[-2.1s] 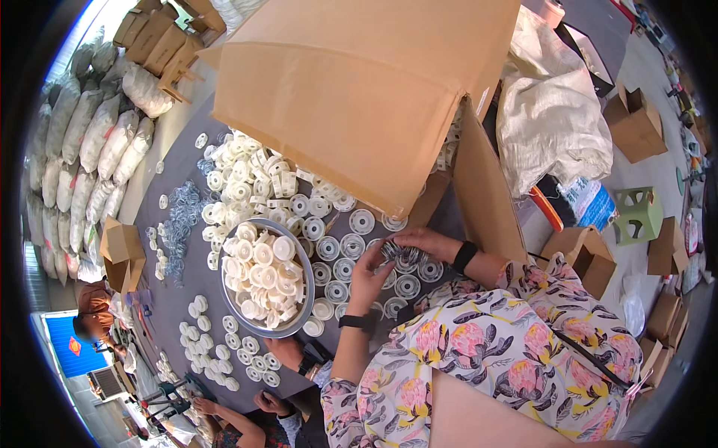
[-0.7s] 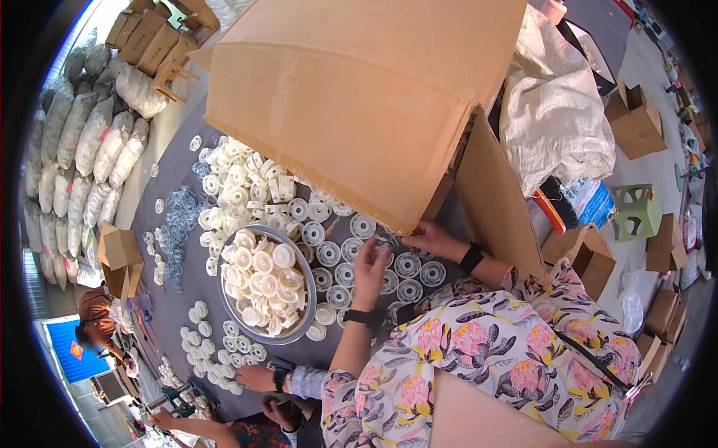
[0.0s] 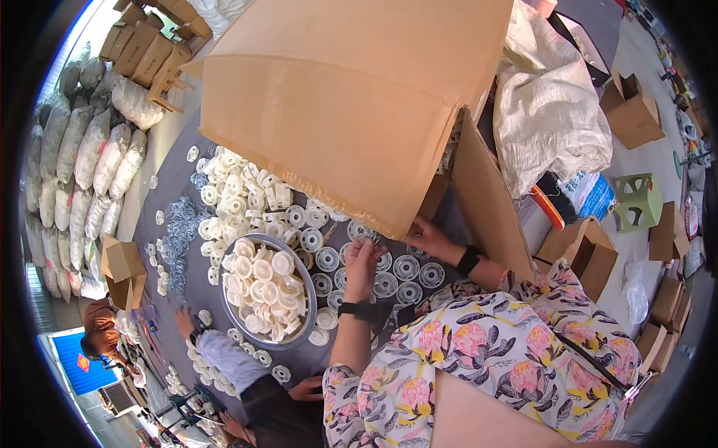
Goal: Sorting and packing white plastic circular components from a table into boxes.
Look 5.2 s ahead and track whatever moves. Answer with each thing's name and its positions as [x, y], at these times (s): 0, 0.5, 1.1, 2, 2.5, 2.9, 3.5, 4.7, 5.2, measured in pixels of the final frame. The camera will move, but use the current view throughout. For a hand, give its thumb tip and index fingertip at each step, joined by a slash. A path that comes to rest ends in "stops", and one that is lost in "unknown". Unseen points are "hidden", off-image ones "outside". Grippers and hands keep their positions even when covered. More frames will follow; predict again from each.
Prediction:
bunch of metal wire springs: [386, 247] [387, 248] [388, 248] [402, 254] [405, 265] [401, 261] hidden [458, 220] [458, 220]
left hand: [365, 238]/[371, 240] [386, 252]/[386, 243] [393, 257]/[386, 244] [361, 259]/[362, 251] [360, 255]/[373, 261] [370, 258]/[381, 264] [362, 259]/[370, 279] [420, 231]/[416, 214] [412, 230]/[406, 213]
right hand: [401, 238]/[397, 223] [399, 242]/[393, 233] [397, 251]/[393, 241] [397, 265]/[391, 244] [400, 270]/[394, 250] [398, 270]/[390, 248] [425, 232]/[419, 222] [432, 219]/[442, 219] [410, 208]/[405, 214]

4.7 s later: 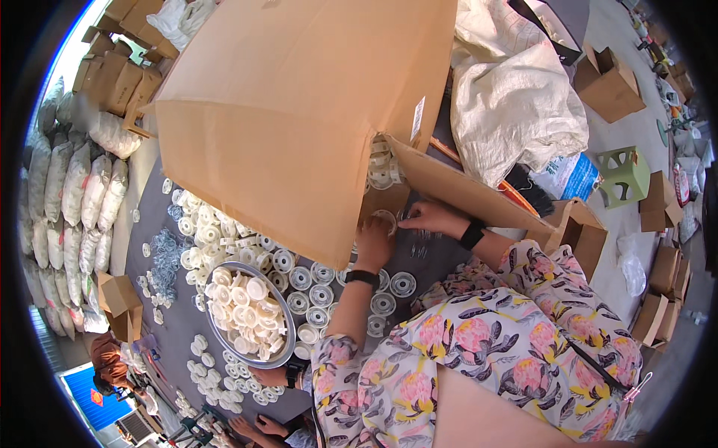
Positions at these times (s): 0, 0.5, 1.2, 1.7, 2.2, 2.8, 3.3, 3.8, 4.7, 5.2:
bunch of metal wire springs: [420, 239] [420, 239] [416, 240] [401, 227] [428, 232] [409, 262] [424, 236] [446, 251] stops
white plastic disc: hidden hidden hidden hidden [377, 249] [408, 252] stops
left hand: [392, 237]/[386, 221] [381, 239]/[373, 223] [355, 221]/[339, 203] [334, 222]/[321, 206] [368, 244]/[364, 239] [380, 254]/[377, 248] [360, 209]/[345, 192] [351, 228]/[330, 212] [426, 284]/[409, 266] [425, 286]/[402, 284]
right hand: [400, 226]/[412, 223] [380, 215]/[376, 222] [417, 258]/[414, 234] [390, 241]/[390, 222] [417, 234]/[416, 214] [412, 262]/[413, 245] [416, 246]/[420, 232] [415, 229]/[417, 222] [437, 232]/[436, 233] [431, 266]/[429, 259]

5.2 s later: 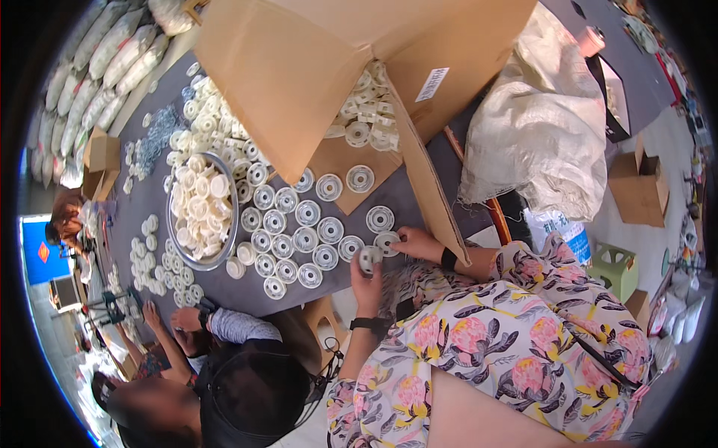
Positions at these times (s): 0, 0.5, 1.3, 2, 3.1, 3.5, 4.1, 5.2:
bunch of metal wire springs: [402, 220] [402, 220] [435, 255] [427, 232] [425, 249] [433, 237] [442, 231] [453, 202]
white plastic disc: [387, 243] [416, 225] [407, 219] stops
white plastic disc: [369, 260] [385, 247] stops
left hand: [376, 264]/[356, 250] [397, 260]/[385, 241] [426, 258]/[416, 241] [378, 257]/[380, 254] [392, 251]/[382, 241] [384, 256]/[375, 246] [392, 254]/[382, 238] [397, 231]/[416, 244]
right hand: [391, 247]/[393, 241] [418, 220]/[423, 217] [411, 227]/[410, 242] [414, 232]/[404, 214] [416, 253]/[405, 245] [417, 233]/[409, 224] [420, 228]/[414, 219] [427, 205]/[424, 190]

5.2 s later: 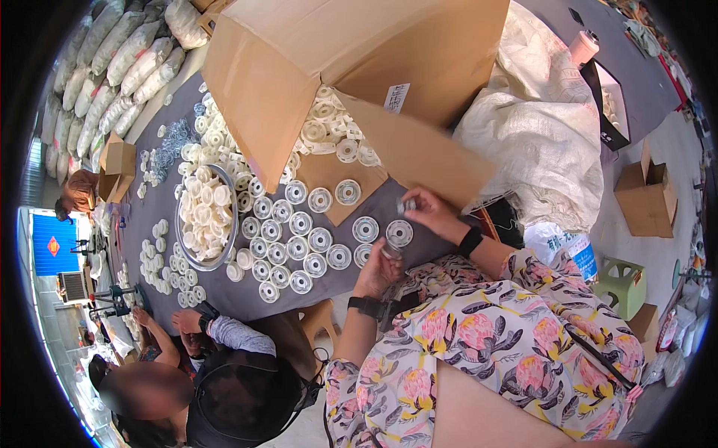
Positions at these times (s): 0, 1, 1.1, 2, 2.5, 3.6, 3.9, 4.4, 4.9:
bunch of metal wire springs: [406, 206] [410, 203] [406, 202] [410, 214] [410, 209] [410, 207] [413, 199] [426, 204] [405, 210]
white plastic disc: hidden hidden hidden hidden hidden [272, 158] [327, 192] [404, 221] [393, 207]
left hand: [378, 239]/[396, 252] [391, 242]/[388, 221] [380, 244]/[377, 222] [298, 173]/[276, 153] [289, 170]/[281, 160] [278, 157]/[270, 154] [320, 184]/[315, 180] [404, 225]/[400, 215] [403, 223]/[407, 201]
right hand: [407, 214]/[404, 200] [410, 205]/[407, 194] [407, 201]/[406, 193] [416, 211]/[416, 205] [418, 208]/[418, 202] [417, 206]/[416, 203] [421, 198]/[420, 193] [434, 203]/[432, 199] [416, 209]/[416, 206]

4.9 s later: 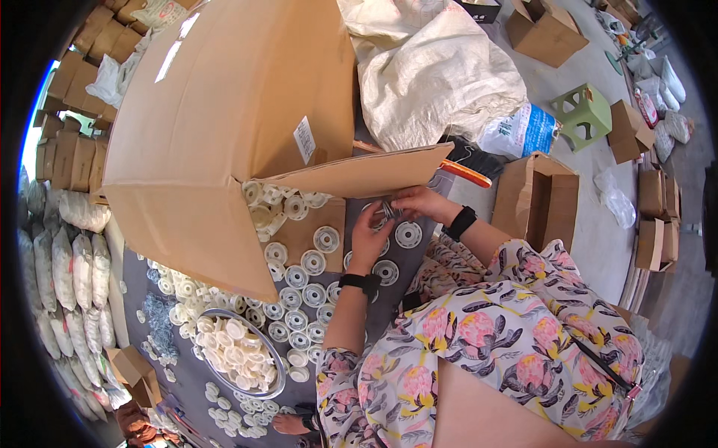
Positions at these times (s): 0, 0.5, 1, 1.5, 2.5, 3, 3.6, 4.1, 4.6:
white plastic disc: [378, 241] [378, 241] [378, 241] [378, 241] [386, 251] [385, 254] hidden hidden hidden
white plastic disc: [408, 234] [408, 234] [408, 234] [406, 233] [404, 236] [402, 242] [397, 264] [385, 280] [349, 305]
white plastic disc: [375, 217] [375, 217] [375, 216] [374, 215] [382, 223] [380, 229] [376, 247] [369, 260] [334, 285]
left hand: [392, 222]/[380, 202] [369, 224]/[385, 233] [381, 222]/[364, 213] [373, 230]/[361, 218] [382, 246]/[378, 221] [395, 263]/[384, 221] [408, 302]/[395, 264] [397, 316]/[377, 288] [366, 327]/[334, 300]
right hand: [393, 202]/[390, 199] [377, 213]/[380, 204] [397, 223]/[403, 209] [410, 235]/[409, 223] [407, 233]/[409, 222] [410, 258]/[393, 222] [410, 275]/[382, 242] [400, 292]/[368, 266] [362, 306]/[330, 285]

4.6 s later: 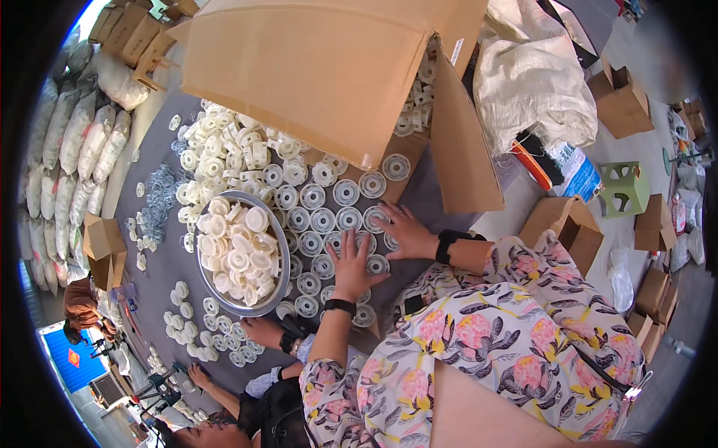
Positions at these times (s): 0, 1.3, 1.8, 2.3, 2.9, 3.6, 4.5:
large cardboard box: [337, 50] [342, 37] outside [354, 28] [346, 28] [336, 29] [363, 40]
left hand: [387, 276]/[368, 235] [318, 175]/[294, 164] [321, 176]/[299, 164] [349, 181]/[324, 167] [380, 172]/[377, 155] [184, 252]/[180, 249] [393, 151]/[389, 139]
right hand: [391, 254]/[373, 217] [320, 151]/[313, 106] [380, 48]/outside [397, 92]/[405, 56] [430, 130]/[416, 112] [428, 135]/[414, 120] [447, 128]/[439, 111]

